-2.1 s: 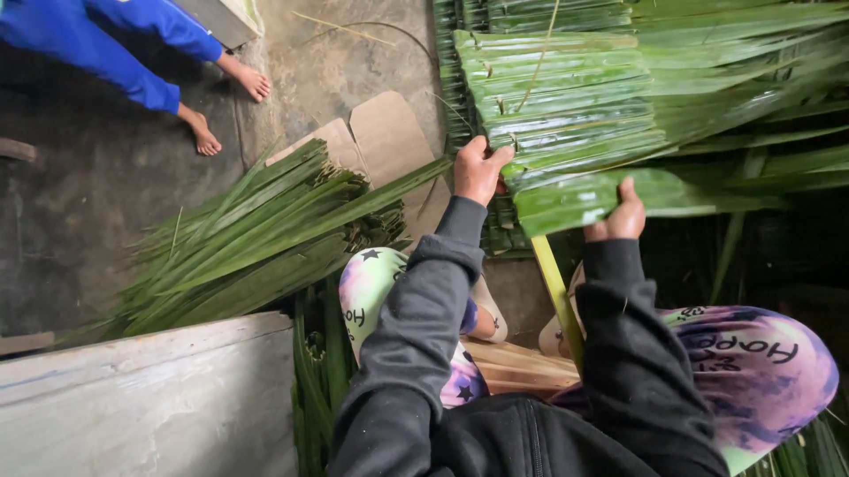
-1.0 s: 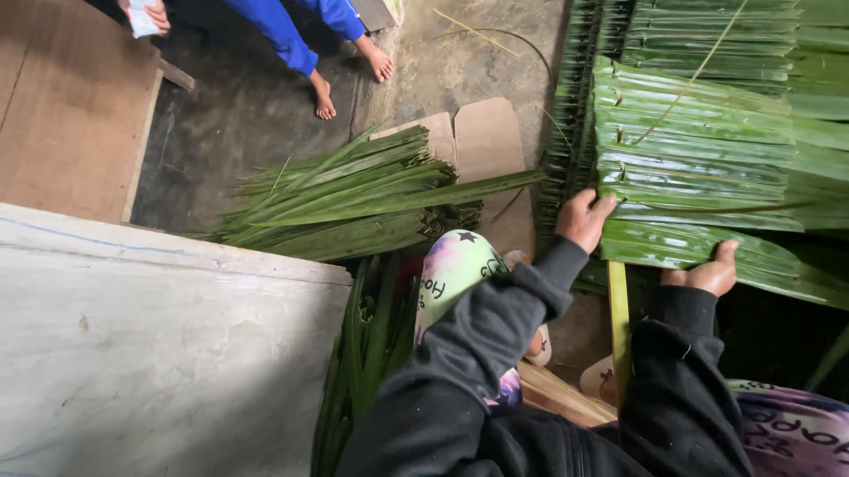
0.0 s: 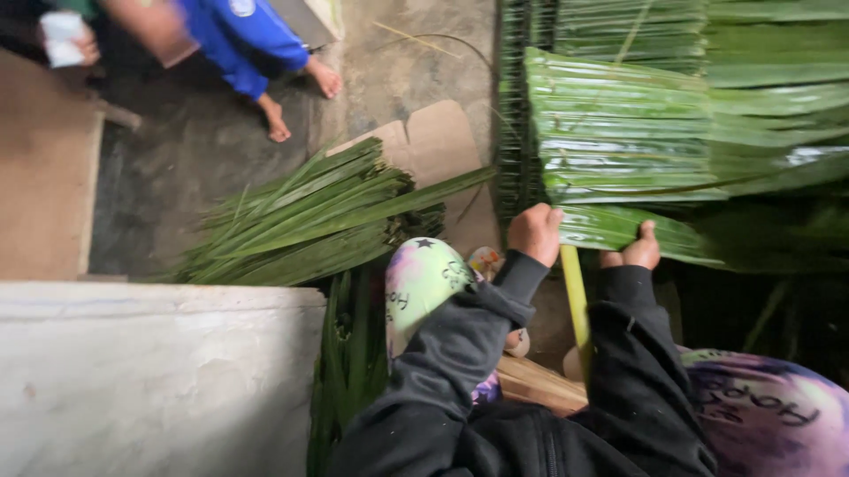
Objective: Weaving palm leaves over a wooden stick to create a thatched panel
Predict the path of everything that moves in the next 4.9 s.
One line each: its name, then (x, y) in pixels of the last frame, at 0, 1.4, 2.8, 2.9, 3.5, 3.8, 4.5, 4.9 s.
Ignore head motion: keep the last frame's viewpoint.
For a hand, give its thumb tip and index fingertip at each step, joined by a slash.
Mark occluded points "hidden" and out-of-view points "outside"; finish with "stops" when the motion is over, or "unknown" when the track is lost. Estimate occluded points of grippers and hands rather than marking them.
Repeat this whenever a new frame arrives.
thatched palm leaf panel on a stick: (630, 133) (626, 148) (636, 160) (636, 162) (658, 169) (662, 166) (657, 165) (651, 165)
folded green palm leaf: (634, 231) (643, 218) (643, 232) (643, 233) (645, 237) (653, 234) (644, 241) (642, 235)
thin stitching strip: (633, 33) (633, 33) (633, 33) (633, 33) (633, 33) (636, 51) (633, 82) (615, 104)
left hand: (560, 212)/(552, 226) (562, 201)/(548, 206) (577, 198)/(564, 195) (581, 197)/(568, 193) (571, 158)/(563, 140) (597, 140)/(593, 139) (607, 192)/(596, 190) (595, 209)/(583, 201)
right hand: (656, 218)/(646, 221) (677, 187)/(662, 203) (630, 196)/(628, 216) (633, 197)/(628, 211) (605, 204)/(609, 218) (612, 205)/(613, 216) (611, 211)/(614, 224) (606, 212)/(610, 220)

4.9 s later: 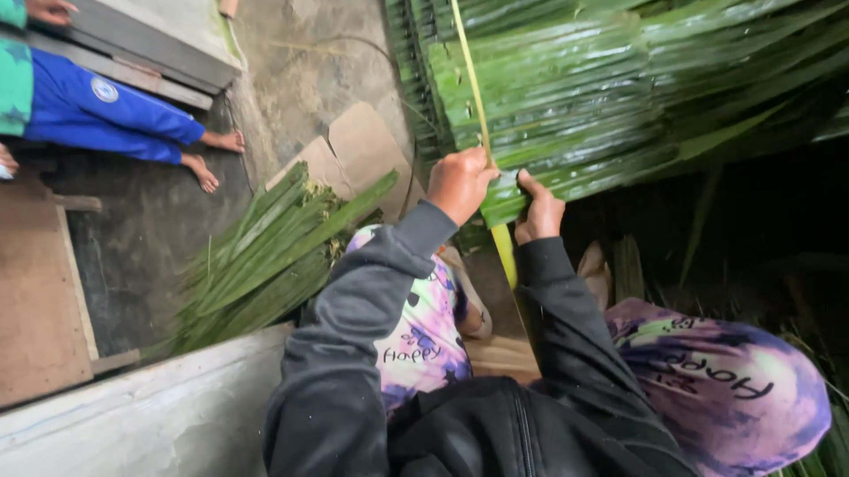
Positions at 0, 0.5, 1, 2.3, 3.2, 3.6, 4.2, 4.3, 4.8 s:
folded green palm leaf: (564, 183) (571, 166) (573, 167) (575, 172) (568, 176) (568, 176) (570, 178) (576, 181) (568, 195)
thin stitching strip: (471, 73) (495, 116) (502, 106) (494, 102) (504, 95) (496, 96) (455, 117) stops
left hand: (500, 176)/(487, 172) (483, 160)/(478, 156) (483, 161)/(484, 161) (460, 220)/(465, 210) (483, 207)/(485, 200) (488, 201)/(492, 198) (445, 218)/(447, 217) (346, 234)/(344, 223) (335, 421)/(314, 428)
right hand: (522, 171)/(532, 177) (519, 160)/(520, 156) (517, 162)/(518, 158) (521, 155)/(528, 159) (532, 154)/(531, 165) (532, 154)/(533, 167) (531, 156)/(536, 165) (534, 158)/(539, 168) (529, 178)/(527, 177)

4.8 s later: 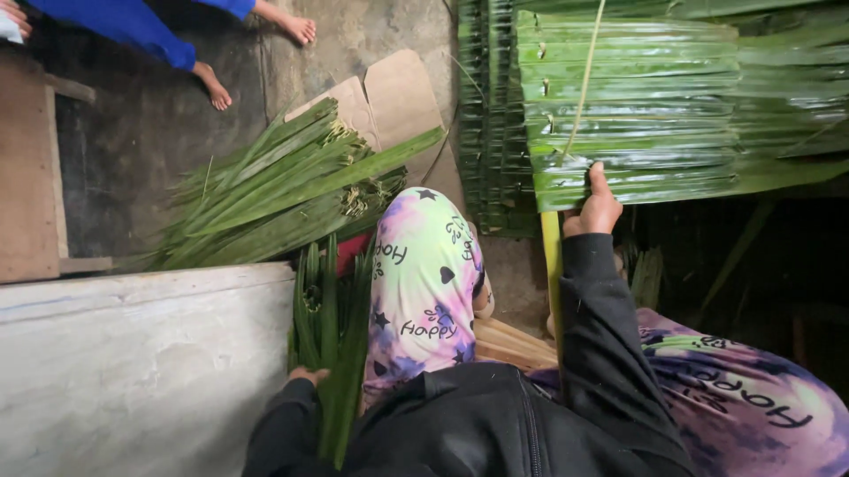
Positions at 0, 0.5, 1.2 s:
long green palm leaf: (348, 364) (350, 359) (557, 187)
left hand: (328, 365)/(304, 367) (343, 378)/(321, 376) (540, 180)/(544, 166)

